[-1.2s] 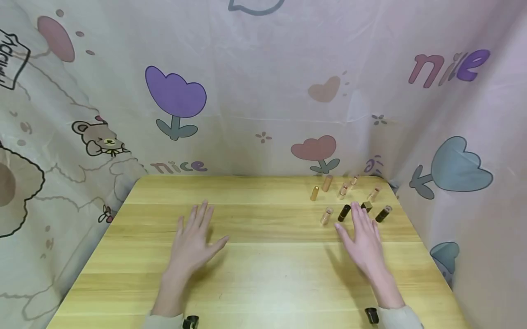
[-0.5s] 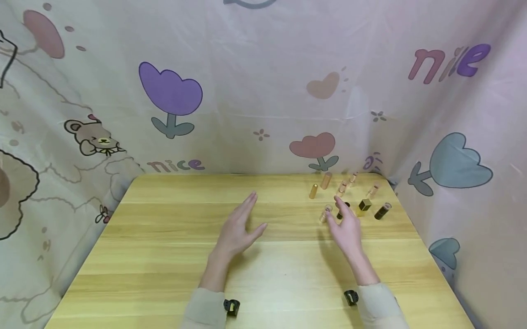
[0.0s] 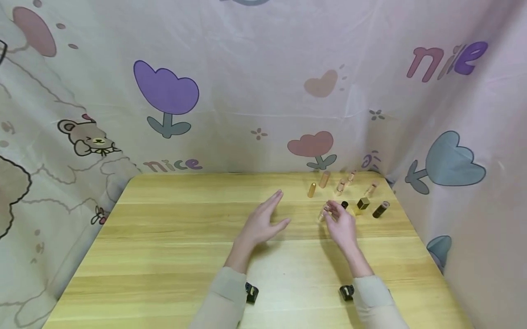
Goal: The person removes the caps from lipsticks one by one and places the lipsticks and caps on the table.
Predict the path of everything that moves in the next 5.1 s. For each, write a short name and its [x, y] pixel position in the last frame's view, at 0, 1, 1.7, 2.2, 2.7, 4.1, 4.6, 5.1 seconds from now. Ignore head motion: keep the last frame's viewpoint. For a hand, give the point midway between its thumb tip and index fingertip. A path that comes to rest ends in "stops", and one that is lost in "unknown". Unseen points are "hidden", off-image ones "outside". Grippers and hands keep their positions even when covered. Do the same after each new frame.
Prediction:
rose-gold lipstick body: [321, 217] [313, 216] [303, 210] [296, 210] [285, 208] [241, 184] [247, 179] [248, 178]
clear lipstick cap: [325, 209] [318, 209] [311, 206] [308, 205] [313, 197] [284, 181] [275, 178] [276, 177]
left hand: [281, 207] [306, 208] [303, 212] [297, 212] [280, 212] [238, 187] [242, 180] [243, 178]
right hand: [323, 207] [314, 206] [308, 204] [306, 203] [313, 197] [279, 177] [271, 177] [271, 175]

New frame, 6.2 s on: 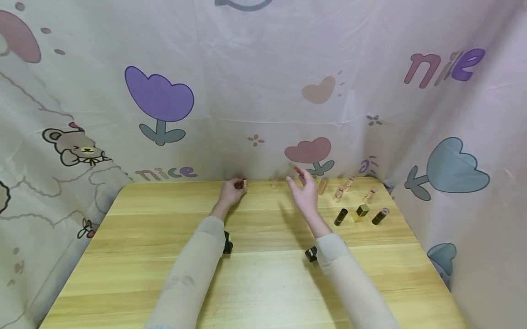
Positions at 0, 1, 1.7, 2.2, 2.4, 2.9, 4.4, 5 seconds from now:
gold lipstick body: hidden [309, 199] [308, 200] [302, 200] [299, 199] [291, 196] [279, 196] [270, 195]
gold lipstick cap: hidden [312, 192] [311, 192] [307, 192] [306, 192] [299, 190] [288, 190] [297, 185]
left hand: [239, 186] [239, 187] [239, 185] [239, 178] [244, 177] [268, 183] [276, 197] [266, 197]
right hand: [287, 172] [307, 192] [306, 193] [303, 192] [302, 191] [295, 189] [283, 189] [293, 183]

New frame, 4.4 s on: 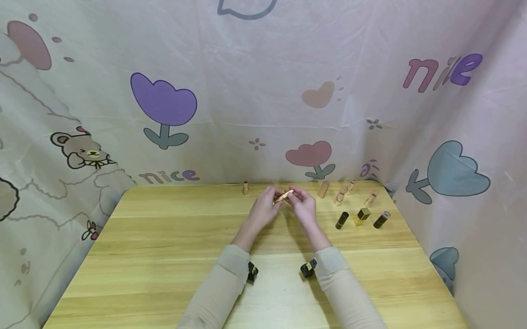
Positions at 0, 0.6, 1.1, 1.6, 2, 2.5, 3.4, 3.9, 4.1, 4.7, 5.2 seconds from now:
gold lipstick body: [280, 198] [271, 197] [260, 194] [250, 195] [246, 197] stops
gold lipstick cap: [289, 193] [298, 188] [293, 187] [283, 191] [279, 194] [278, 199] stops
left hand: [277, 199] [267, 200] [258, 197] [245, 198] [240, 201] stops
right hand: [284, 192] [294, 186] [286, 187] [278, 192] [273, 196] [271, 201] [275, 197] [300, 190] [309, 192] [340, 203] [342, 215]

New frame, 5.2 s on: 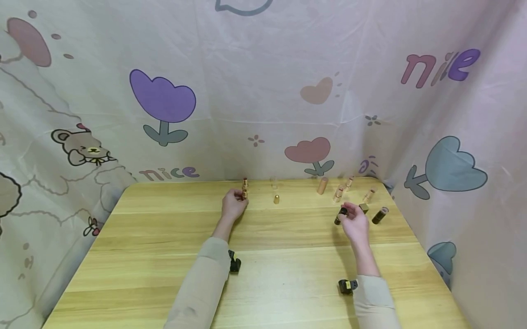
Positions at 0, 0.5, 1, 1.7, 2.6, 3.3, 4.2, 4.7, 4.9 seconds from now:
black and gold lipstick body: [337, 222] [336, 221] [331, 217] [315, 206] [294, 202] [283, 203] [279, 204] [275, 206] [275, 206]
black lipstick cap: [343, 213] [343, 212] [338, 208] [324, 199] [305, 195] [295, 196] [292, 198] stops
left hand: [239, 198] [240, 198] [240, 196] [235, 188] [266, 188] [282, 200] [279, 205] stops
right hand: [340, 211] [338, 211] [333, 206] [321, 197] [301, 193] [291, 194] [289, 196] stops

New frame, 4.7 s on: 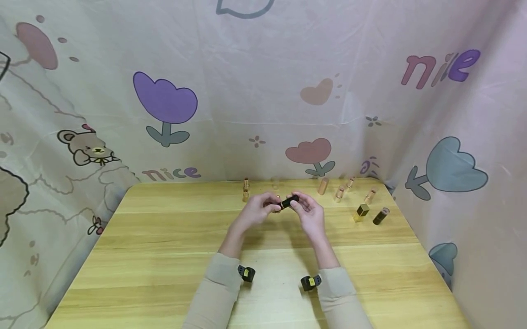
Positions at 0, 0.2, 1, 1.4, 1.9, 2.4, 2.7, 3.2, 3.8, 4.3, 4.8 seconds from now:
black and gold lipstick body: [276, 207] [275, 206] [276, 205] [270, 198] [260, 200] [248, 203] [245, 205] stops
black lipstick cap: [291, 200] [289, 200] [298, 198] [305, 193] [290, 194] [283, 202] [282, 204] [280, 207] stops
left hand: [276, 207] [276, 207] [270, 211] [266, 203] [259, 204] [244, 208] [239, 209] stops
right hand: [287, 199] [287, 198] [295, 197] [301, 191] [282, 193] [274, 204] [272, 208] [271, 210] [271, 211] [286, 194] [315, 178]

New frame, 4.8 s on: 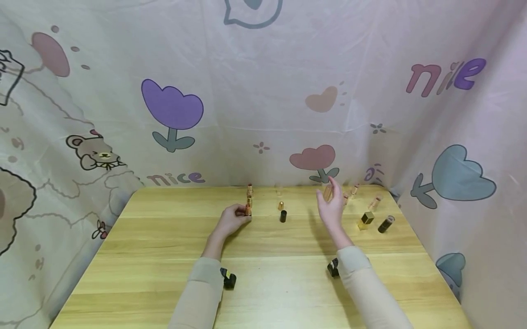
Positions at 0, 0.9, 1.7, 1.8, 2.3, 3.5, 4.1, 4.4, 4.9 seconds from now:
peach-pink lipstick body: [326, 197] hidden [323, 200] [322, 201] [317, 202] [296, 202] [284, 207] [280, 207] [279, 208]
peach-pink lipstick cap: [329, 190] [330, 192] [328, 194] [327, 195] [324, 196] [305, 197] [294, 202] [289, 203] [289, 203]
left hand: [243, 216] [243, 217] [244, 216] [244, 216] [242, 209] [266, 197] [279, 202] [279, 206] [279, 209]
right hand: [319, 184] [325, 188] [321, 194] [320, 195] [319, 195] [302, 195] [290, 200] [286, 202] [285, 202]

